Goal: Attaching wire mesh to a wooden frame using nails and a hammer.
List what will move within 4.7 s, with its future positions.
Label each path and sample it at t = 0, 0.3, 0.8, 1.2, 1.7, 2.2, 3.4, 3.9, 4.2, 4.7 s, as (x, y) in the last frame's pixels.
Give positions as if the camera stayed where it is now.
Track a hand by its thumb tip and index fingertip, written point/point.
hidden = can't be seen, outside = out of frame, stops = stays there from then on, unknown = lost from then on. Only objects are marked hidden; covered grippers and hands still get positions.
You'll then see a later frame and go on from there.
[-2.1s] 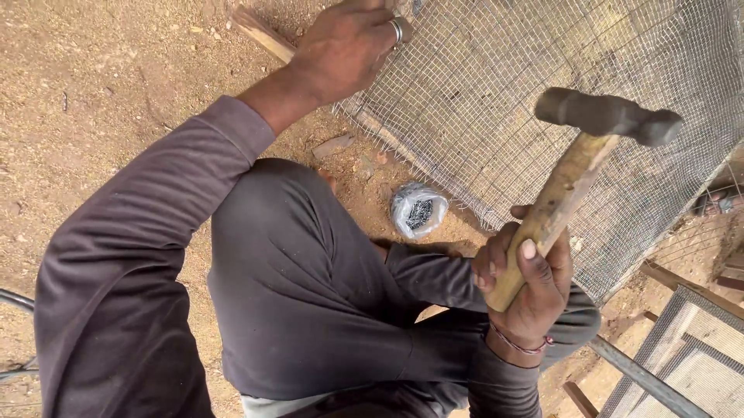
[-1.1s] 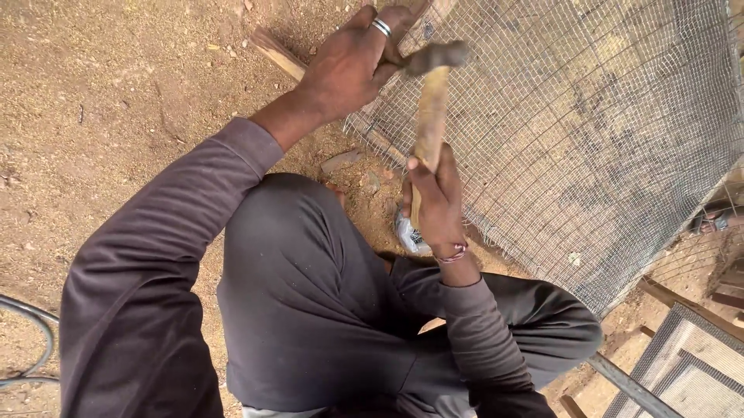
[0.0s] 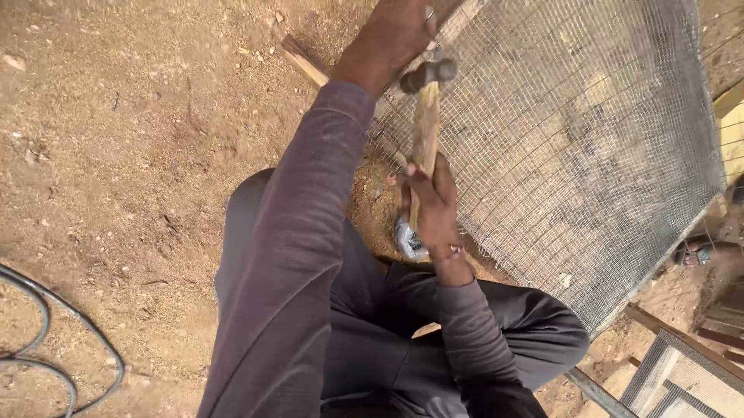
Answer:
ball-peen hammer with wooden handle: (427, 128) (533, 131) (504, 136) (506, 194) (523, 311) hidden (472, 98) (520, 75) (490, 99) (442, 135)
left hand: (435, 25)/(430, 14) (429, 31)/(424, 28) (429, 46)/(425, 38) (438, 55)/(423, 55) (446, 6)/outside (467, 3)/(435, 1) (442, 4)/outside (439, 6)/outside (426, 10)/outside (431, 13)/outside
right hand: (413, 170)/(411, 158) (462, 175)/(466, 157) (457, 171)/(448, 163) (473, 233)/(465, 216) (492, 336)/(487, 314) unknown

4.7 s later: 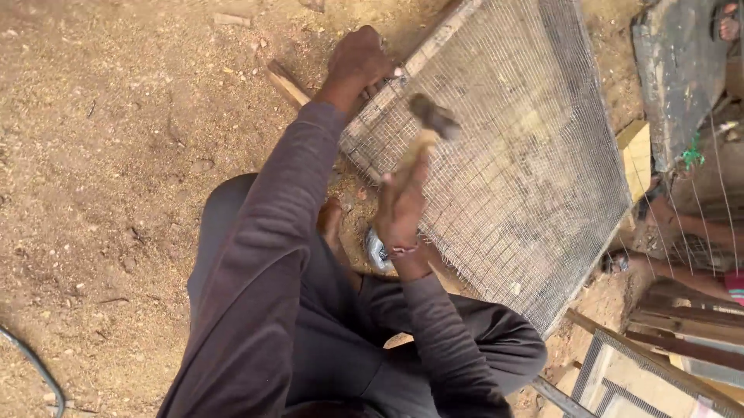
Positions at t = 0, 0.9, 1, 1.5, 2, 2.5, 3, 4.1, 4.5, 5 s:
ball-peen hammer with wooden handle: (413, 157) (537, 389) (540, 387) (542, 398) (539, 411) (527, 388) (524, 380) (522, 379) (529, 382) (530, 383)
left hand: (396, 70)/(375, 53) (399, 259)/(402, 258) (400, 260)/(403, 256) (414, 280)/(419, 266) (440, 285)/(447, 278) (452, 270)/(450, 262) (457, 268)/(457, 260) (444, 270)/(445, 263) (447, 279)/(448, 272) (452, 276)/(453, 270)
right hand: (389, 173)/(430, 143) (524, 402)/(550, 378) (526, 399)/(552, 376) (529, 409)/(558, 388) outside/(555, 398) (517, 394)/(538, 375) (516, 389)/(536, 372) (516, 387)/(530, 368) (520, 391)/(542, 373) (521, 391)/(543, 373)

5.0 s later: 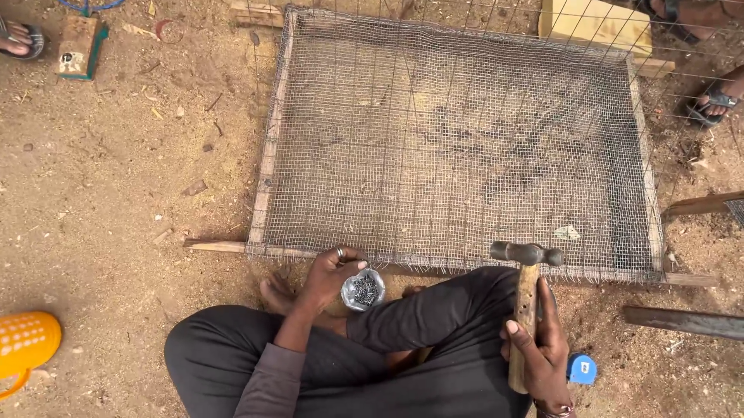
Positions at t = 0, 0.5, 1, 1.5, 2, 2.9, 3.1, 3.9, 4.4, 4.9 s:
ball-peen hammer with wooden handle: (525, 304) (538, 296) (541, 292) (552, 293) (547, 287) (534, 286) (533, 286) (533, 278) (480, 255) (292, 169)
small metal nail: hidden (252, 172) (266, 154) (276, 154) (284, 164) (283, 160) (284, 163) (283, 162) (291, 161) (286, 156)
left hand: (363, 264)/(364, 258) (257, 171)/(255, 165) (265, 156)/(267, 152) (269, 155)/(273, 151) (280, 164)/(284, 161) (279, 163)/(284, 164) (282, 165)/(282, 163) (281, 162)/(281, 160) (291, 161)/(289, 158) (283, 158)/(282, 155)
right hand: (511, 322)/(544, 283) (522, 316)/(554, 276) (527, 307)/(563, 267) (534, 311)/(564, 266) (530, 306)/(569, 266) (518, 306)/(557, 264) (518, 306)/(557, 263) (518, 299)/(557, 255) (471, 276)/(497, 229) (307, 200)/(285, 150)

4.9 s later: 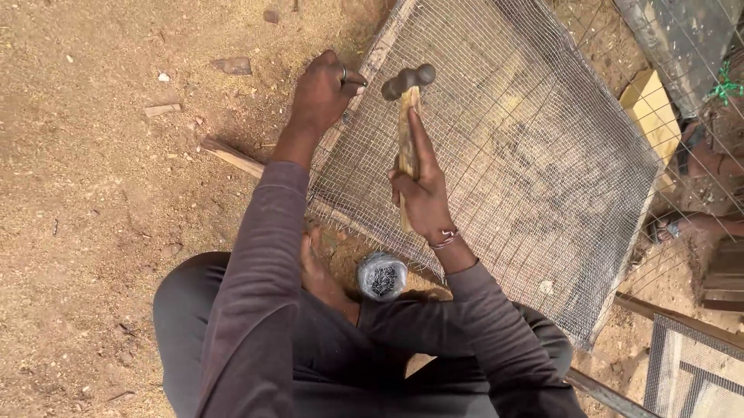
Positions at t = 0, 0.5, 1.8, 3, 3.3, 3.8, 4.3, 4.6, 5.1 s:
ball-peen hammer with wooden handle: (407, 135) (398, 112) (463, 211) (422, 97) (405, 100) (436, 95) (402, 96) (439, 69) (410, 86)
left hand: (360, 87)/(362, 81) (362, 86)/(362, 80) (390, 131)/(347, 86) (400, 133)/(351, 78) (397, 135)/(352, 79) (401, 135)/(350, 76) stops
right hand: (398, 179)/(419, 109) (390, 159)/(400, 90) (447, 244)/(477, 186) (402, 132)/(439, 78) (397, 126)/(423, 80) (407, 129)/(440, 82) (401, 124)/(421, 83) (413, 100)/(431, 62) (410, 112)/(418, 74)

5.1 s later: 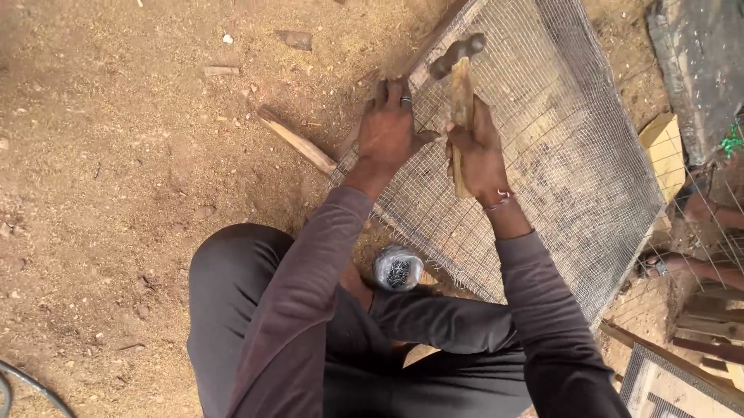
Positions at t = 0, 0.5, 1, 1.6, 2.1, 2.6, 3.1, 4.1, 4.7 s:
ball-peen hammer with wooden handle: (462, 104) (480, 120) (452, 128) (556, 387) (553, 402) (554, 402) (550, 397) (554, 416) outside
left hand: (437, 142)/(401, 84) (433, 136)/(404, 82) (432, 134)/(408, 78) (449, 209)/(435, 196) (387, 270)/(391, 266) (389, 272)/(395, 267) (395, 273)/(401, 271) (422, 312)/(427, 307) (428, 321)/(434, 312)
right hand: (456, 129)/(471, 94) (445, 138)/(476, 109) (441, 158)/(458, 125) (542, 393)/(548, 374) (542, 411)/(548, 389) (544, 409)/(548, 391) (539, 404)/(543, 389) outside/(548, 405) outside

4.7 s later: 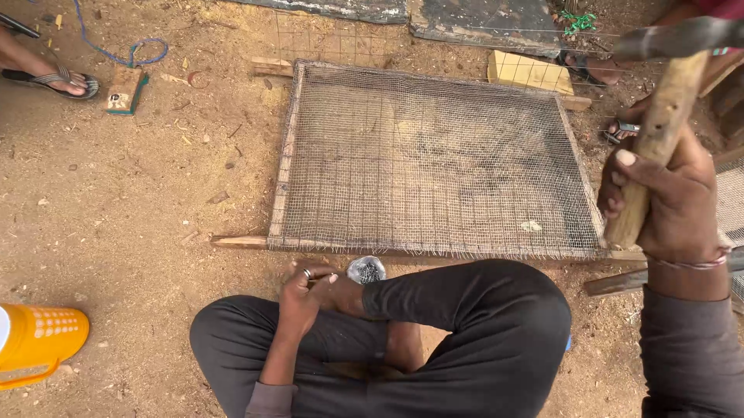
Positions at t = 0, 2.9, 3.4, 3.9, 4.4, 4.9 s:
ball-peen hammer with wooden handle: (660, 128) (348, 121) (347, 120) (347, 118) (332, 89) (308, 123)
small metal nail: (335, 273) (290, 131) stops
left hand: (334, 279)/(334, 270) (287, 132)/(288, 129) (286, 134)/(289, 131) (288, 138)/(285, 120) (287, 143)/(282, 124) (286, 142)/(280, 126)
right hand: (626, 155)/(638, 117) (337, 130)/(345, 111) unknown

